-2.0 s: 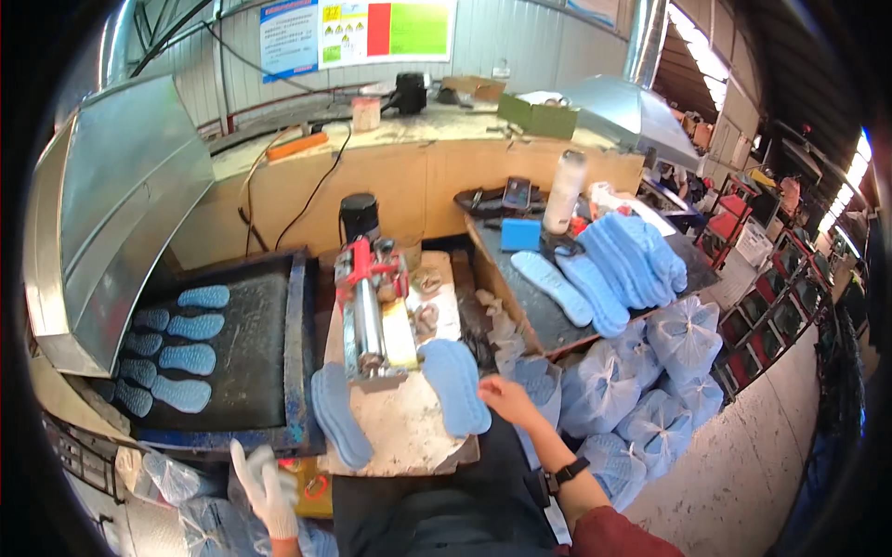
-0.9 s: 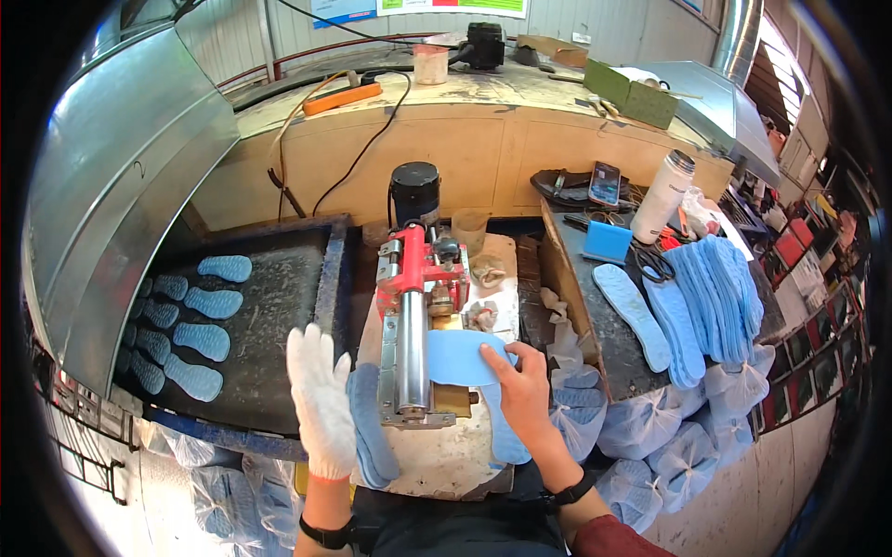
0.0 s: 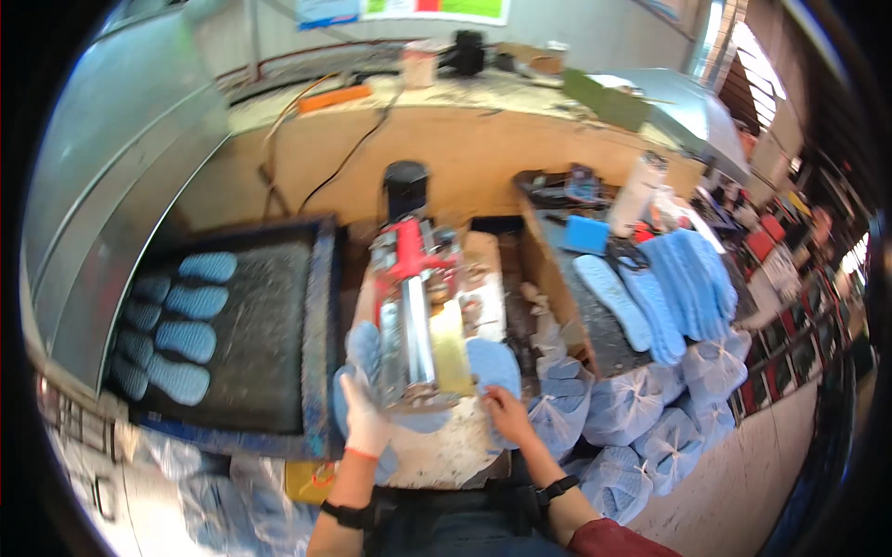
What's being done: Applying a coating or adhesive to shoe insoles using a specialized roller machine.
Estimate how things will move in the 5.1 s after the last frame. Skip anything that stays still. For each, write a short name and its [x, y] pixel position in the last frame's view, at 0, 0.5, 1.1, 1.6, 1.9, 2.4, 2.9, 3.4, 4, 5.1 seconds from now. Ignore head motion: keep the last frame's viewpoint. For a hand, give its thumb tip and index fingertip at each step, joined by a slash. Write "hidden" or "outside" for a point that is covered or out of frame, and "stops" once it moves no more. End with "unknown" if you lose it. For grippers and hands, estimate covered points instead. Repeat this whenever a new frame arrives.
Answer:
blue insole: [365, 373] [318, 404] [225, 385] stops
blue insole: [364, 420] [364, 420] [364, 420] [361, 416] [373, 410] [465, 328] [436, 338] [361, 391] [249, 342] [234, 342]
blue insole: [493, 376] [493, 376] [493, 376] [493, 376] [493, 376] [493, 376] [493, 376] [493, 376] [499, 425] [453, 339]
left hand: [339, 373]/[369, 355] [252, 405]/[284, 385] [221, 400]/[210, 404] [253, 425]/[258, 406] [260, 420]/[269, 402] [310, 372]/[321, 341] [356, 307]/[360, 281] [324, 381]/[357, 366] [221, 337]/[240, 324] [311, 352]/[332, 317]
right hand: [486, 402]/[485, 389] [426, 415]/[424, 400] [376, 414]/[396, 384] [356, 427]/[384, 390] [374, 422]/[390, 393] [504, 340]/[481, 315] [505, 382]/[512, 353] [484, 402]/[497, 372] [501, 401]/[510, 370] [500, 356]/[481, 329]

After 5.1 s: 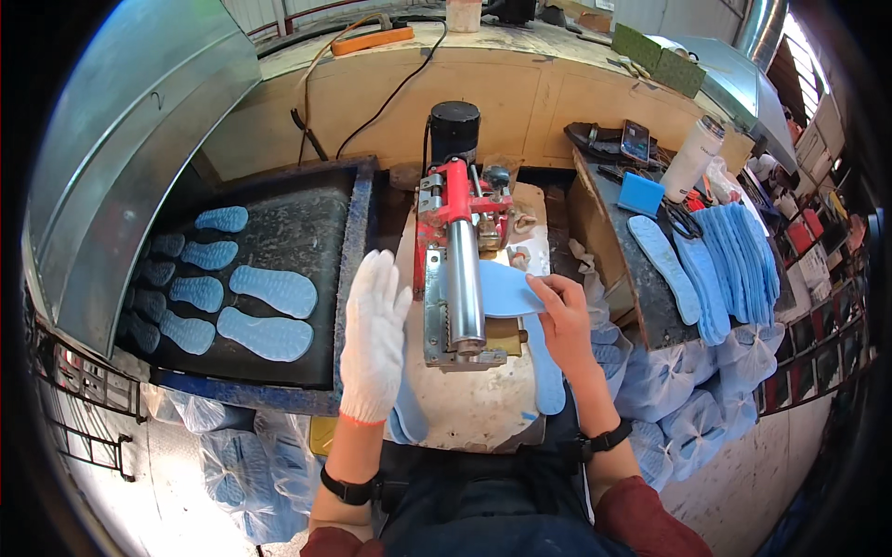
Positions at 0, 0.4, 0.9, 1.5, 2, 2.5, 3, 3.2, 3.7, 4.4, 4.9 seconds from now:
blue insole: [505, 290] [470, 295] [386, 374] [286, 244] [278, 243] stops
blue insole: [407, 415] [407, 415] [407, 415] [407, 415] [389, 370] [482, 400] [510, 395] [551, 333] [488, 283] [399, 345] [299, 211]
blue insole: [546, 373] [546, 373] [546, 373] [546, 373] [546, 373] [546, 373] [546, 373] [546, 373] [546, 373] [546, 373] [536, 398]
left hand: [346, 297]/[371, 258] [391, 266]/[402, 254] [340, 348]/[384, 346] [253, 240]/[272, 227] [261, 263]/[262, 250] [422, 408]/[408, 374] [429, 400]/[418, 373] [383, 381]/[376, 357] [406, 257]/[417, 215] [362, 329]/[402, 323] [260, 199]/[283, 190]
right hand: [550, 312]/[534, 281] [531, 341]/[538, 316] [445, 386]/[446, 381] [404, 397]/[417, 352] [392, 393]/[414, 350] [471, 387]/[477, 371] [521, 369]/[519, 368] [565, 342]/[563, 320] [532, 317]/[522, 295] [541, 346]/[558, 318] [539, 354]/[547, 334]

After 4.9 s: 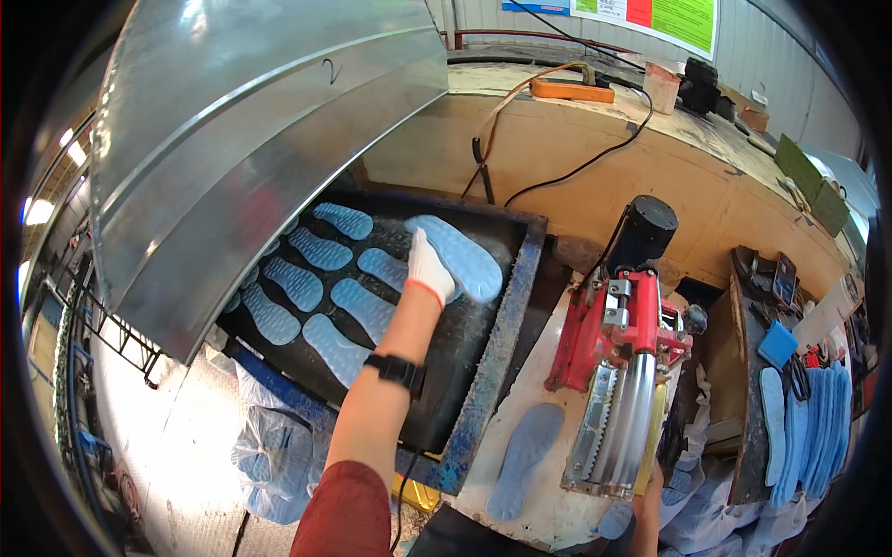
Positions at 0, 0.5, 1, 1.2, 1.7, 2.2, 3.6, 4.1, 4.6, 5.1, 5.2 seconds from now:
blue insole: [457, 256] [437, 237] [421, 236] stops
blue insole: [616, 518] [618, 521] [670, 476] [701, 439] [650, 443] [544, 466] [415, 349] stops
blue insole: [527, 460] [527, 460] [527, 460] [527, 460] [527, 460] hidden [691, 443] [661, 445] [559, 439] [505, 371] [505, 308]
left hand: [417, 227]/[443, 225] [424, 204]/[421, 212] [417, 455]/[437, 441] [462, 454]/[491, 424] [586, 371]/[594, 327] [518, 448]/[543, 422] [482, 447]/[498, 424] [588, 379]/[597, 326] [526, 407]/[552, 397] [479, 311]/[509, 316] [486, 259]/[510, 265]
right hand: [629, 471]/[642, 453] [639, 476]/[648, 458] [663, 470]/[677, 445] [692, 447]/[692, 420] [680, 472]/[695, 454] [568, 478]/[572, 464] [680, 455]/[695, 435] [660, 452]/[667, 432] [605, 465]/[613, 447] [597, 465]/[602, 452] [597, 467]/[603, 452]

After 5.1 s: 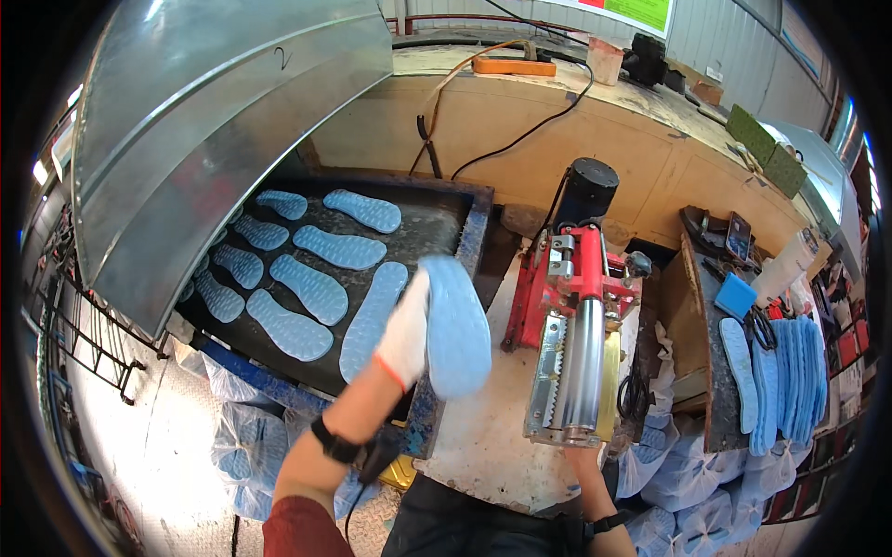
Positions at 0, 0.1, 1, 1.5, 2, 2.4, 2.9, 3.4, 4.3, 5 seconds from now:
blue insole: [454, 327] [452, 269] [400, 243] stops
left hand: [426, 273]/[456, 276] [432, 225]/[455, 229] [474, 462]/[469, 462] [551, 445]/[547, 443] [544, 442]/[542, 440] [544, 440]/[538, 439] [469, 434]/[465, 425] [523, 447]/[522, 440] [538, 446]/[529, 443] [597, 510]/[611, 475]
right hand: [566, 426]/[570, 413] [567, 428]/[571, 413] [622, 459]/[622, 452] [612, 462]/[620, 450] [613, 491]/[610, 490] [640, 425]/[644, 420] [644, 414]/[655, 411] [640, 412]/[652, 407] [635, 411]/[652, 400] [667, 500]/[704, 478]

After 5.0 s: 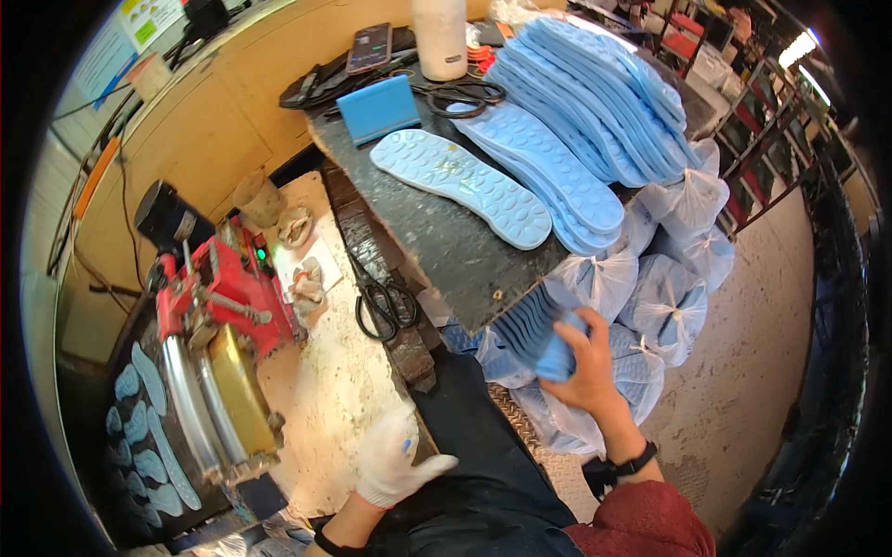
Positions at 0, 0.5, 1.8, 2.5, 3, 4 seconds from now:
stack of blue insoles: [537, 334] [465, 491] [376, 396] [372, 398] [370, 398] [367, 390]
left hand: [443, 456]/[410, 420] [476, 514]/[400, 449] [354, 415]/[336, 397] [338, 413]/[345, 403] [334, 414]/[344, 397] [341, 422]/[305, 397]
right hand: [542, 371]/[557, 323] [484, 549]/[424, 502] [408, 387]/[388, 357] [370, 397]/[389, 369] [385, 395]/[347, 393] [479, 312]/[481, 296]

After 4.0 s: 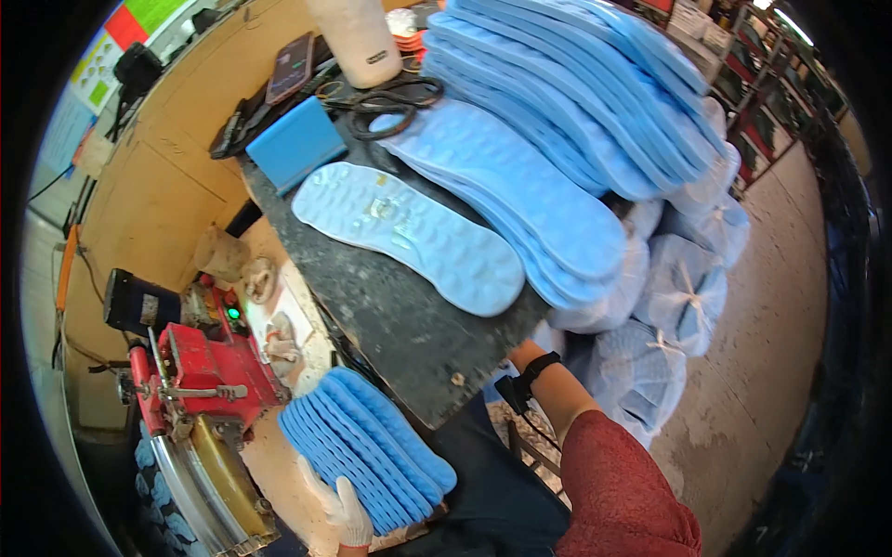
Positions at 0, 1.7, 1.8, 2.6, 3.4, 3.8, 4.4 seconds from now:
stack of blue insoles: hidden [579, 425] [568, 441] [419, 535] [377, 539] outside [326, 501]
left hand: [340, 480]/[303, 457] [344, 510]/[311, 485] [347, 520]/[316, 494] outside/[342, 546] outside/[290, 536] outside/[322, 548] [292, 510]/[253, 490]
right hand: [480, 327]/[479, 309] [577, 446]/[569, 374] [590, 470]/[566, 395] [466, 503]/[412, 476] [438, 527]/[382, 489] outside/[389, 545] [323, 463]/[330, 454]

